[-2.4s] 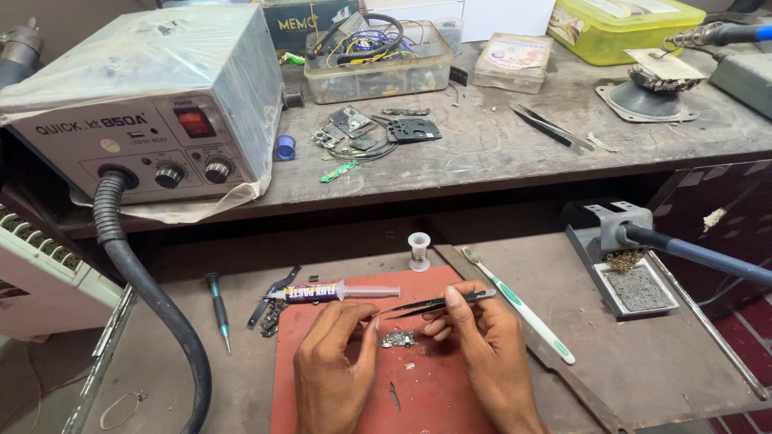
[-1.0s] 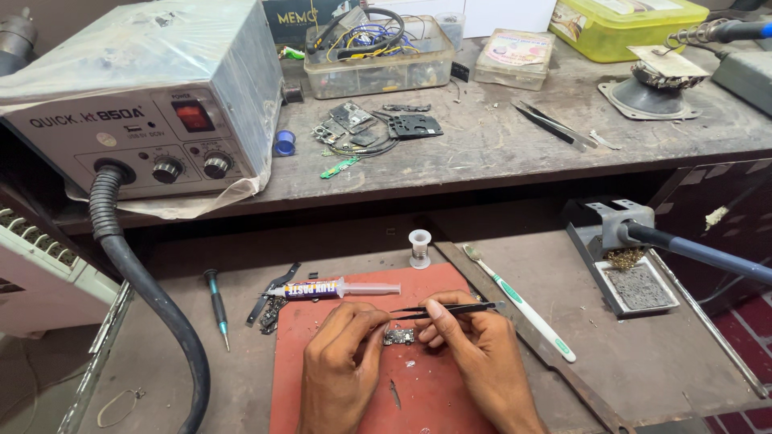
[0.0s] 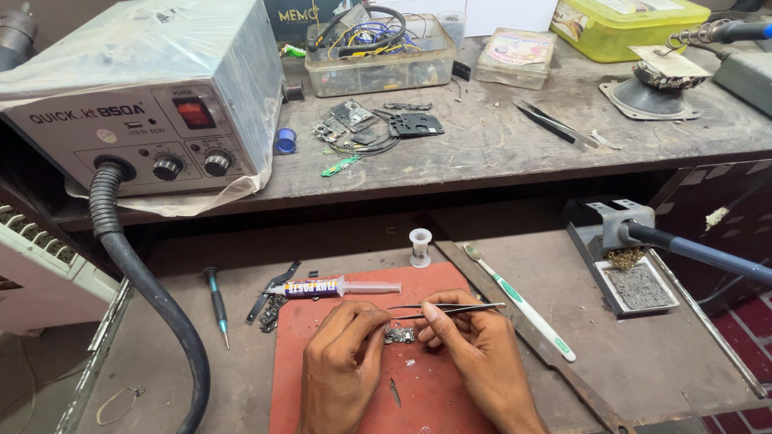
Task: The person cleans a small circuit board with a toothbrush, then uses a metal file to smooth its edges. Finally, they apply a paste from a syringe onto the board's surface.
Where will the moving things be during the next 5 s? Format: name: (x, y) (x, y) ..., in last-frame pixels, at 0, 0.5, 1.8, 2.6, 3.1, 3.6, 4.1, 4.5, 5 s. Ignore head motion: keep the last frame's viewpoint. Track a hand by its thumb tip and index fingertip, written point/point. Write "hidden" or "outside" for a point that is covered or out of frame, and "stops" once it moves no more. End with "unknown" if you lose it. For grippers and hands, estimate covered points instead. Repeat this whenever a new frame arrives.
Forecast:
metal tweezers: (446, 310) (447, 310) (457, 303) (463, 302) (467, 304) (465, 305) (464, 303) (475, 306) (474, 305)
flux paste syringe: (334, 288) (334, 288) (334, 288) (334, 288) (334, 288) (350, 285) (359, 268) (369, 272) (342, 292)
left hand: (382, 325)/(384, 316) (383, 325)/(383, 314) (381, 324)/(381, 310) (368, 317)/(372, 296) (317, 305)/(310, 265) (324, 298)/(341, 269) (345, 288)/(350, 259) (359, 307)/(360, 273) (384, 345)/(386, 295)
right hand: (430, 311)/(421, 309) (431, 310)/(422, 306) (443, 304)/(432, 304) (450, 303)/(442, 301) (453, 302)/(443, 294) (455, 303)/(443, 297) (461, 298)/(449, 296) stops

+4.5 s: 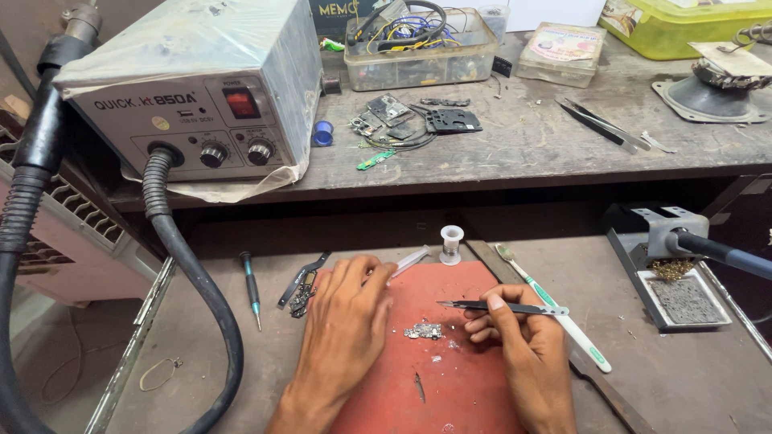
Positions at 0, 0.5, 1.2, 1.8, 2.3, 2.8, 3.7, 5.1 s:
metal tweezers: (504, 307) (504, 307) (506, 305) (509, 303) (527, 305) (536, 309) (535, 315) (530, 318)
small circuit board: (423, 330) (423, 330) (424, 331) (424, 324) (427, 306) (441, 292) (441, 286) (444, 282)
left hand: (387, 301)/(390, 267) (410, 340)/(415, 290) (433, 344)/(437, 291) (429, 331)/(433, 320) (427, 292)/(435, 284) (423, 287)/(427, 277) (424, 288)/(429, 275) (427, 289)/(432, 271)
right hand: (496, 296)/(482, 301) (495, 296)/(481, 301) (498, 294)/(483, 297) (501, 295)/(485, 296) (507, 296)/(503, 296) (503, 299)/(510, 293) (502, 307)/(510, 294) (498, 309)/(505, 300)

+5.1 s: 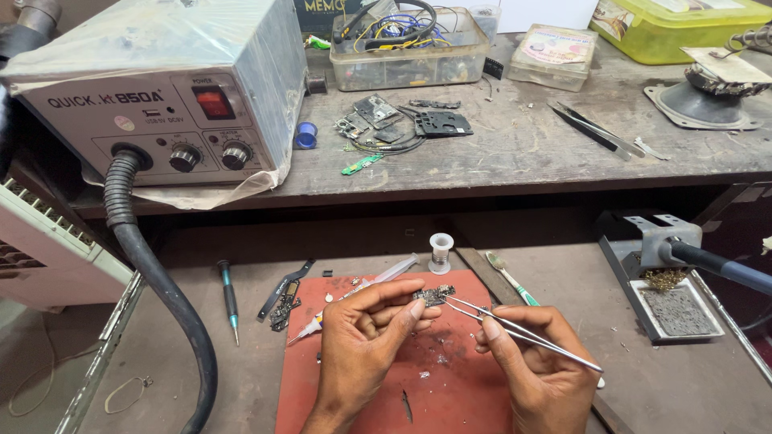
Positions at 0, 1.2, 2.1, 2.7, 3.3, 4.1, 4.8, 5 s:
left hand: (416, 304)/(422, 284) (419, 310)/(420, 282) (407, 296)/(414, 311) (414, 307)/(422, 297) (422, 314)/(396, 257) (418, 316)/(390, 258) (420, 316)/(395, 273) (420, 316)/(395, 276)

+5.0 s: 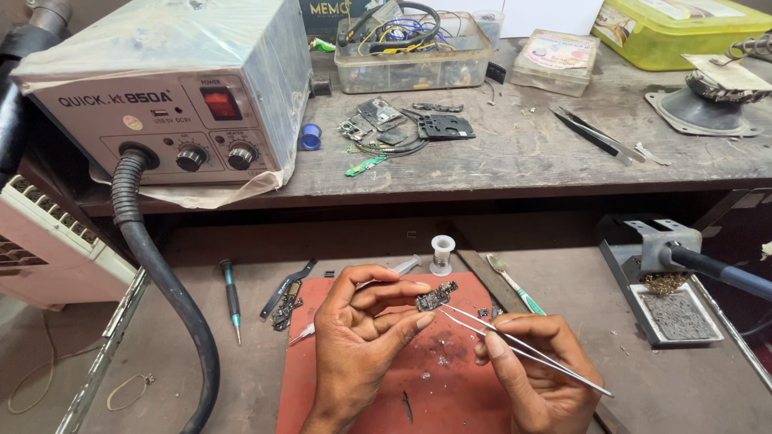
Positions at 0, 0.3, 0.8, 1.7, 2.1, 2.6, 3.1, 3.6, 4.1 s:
metal tweezers: (527, 350) (528, 349) (532, 351) (445, 337) (450, 342) stops
small circuit board: (437, 297) (436, 296) (435, 297) (433, 297) (438, 301) (445, 309) (445, 307) (434, 300) (421, 292)
white and green toothbrush: (536, 307) (536, 307) (536, 307) (536, 307) (520, 290) (549, 300) (552, 304) (535, 310) (522, 317)
left hand: (422, 317)/(398, 277) (422, 315)/(396, 278) (421, 316)/(395, 277) (422, 314)/(402, 278) (426, 321)/(411, 280) (428, 325)/(410, 288) (430, 324)/(413, 285) stops
right hand: (496, 339)/(504, 328) (497, 339)/(505, 326) (500, 341)/(509, 326) (466, 332)/(476, 318) (511, 314)/(510, 297) (539, 306)/(542, 279) (548, 306)/(545, 284) (516, 310)/(512, 288) (504, 323)/(495, 298)

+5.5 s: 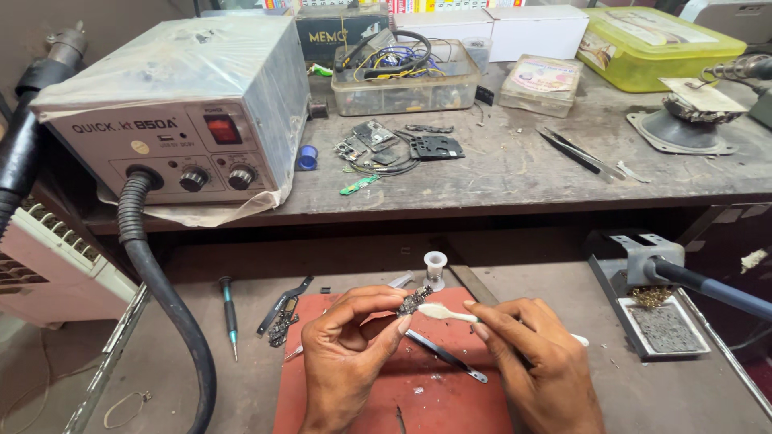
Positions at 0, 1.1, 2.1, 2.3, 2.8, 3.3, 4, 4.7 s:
white and green toothbrush: (501, 325) (489, 329) (488, 333) (493, 330) (490, 333) (493, 331) (494, 330) (483, 338)
right hand: (487, 332)/(475, 301) (470, 332)/(463, 307) (467, 335)/(461, 309) (472, 331)/(466, 304) (466, 335)/(460, 306) (471, 334)/(465, 304) (483, 322)/(480, 307) (463, 332)/(463, 313)

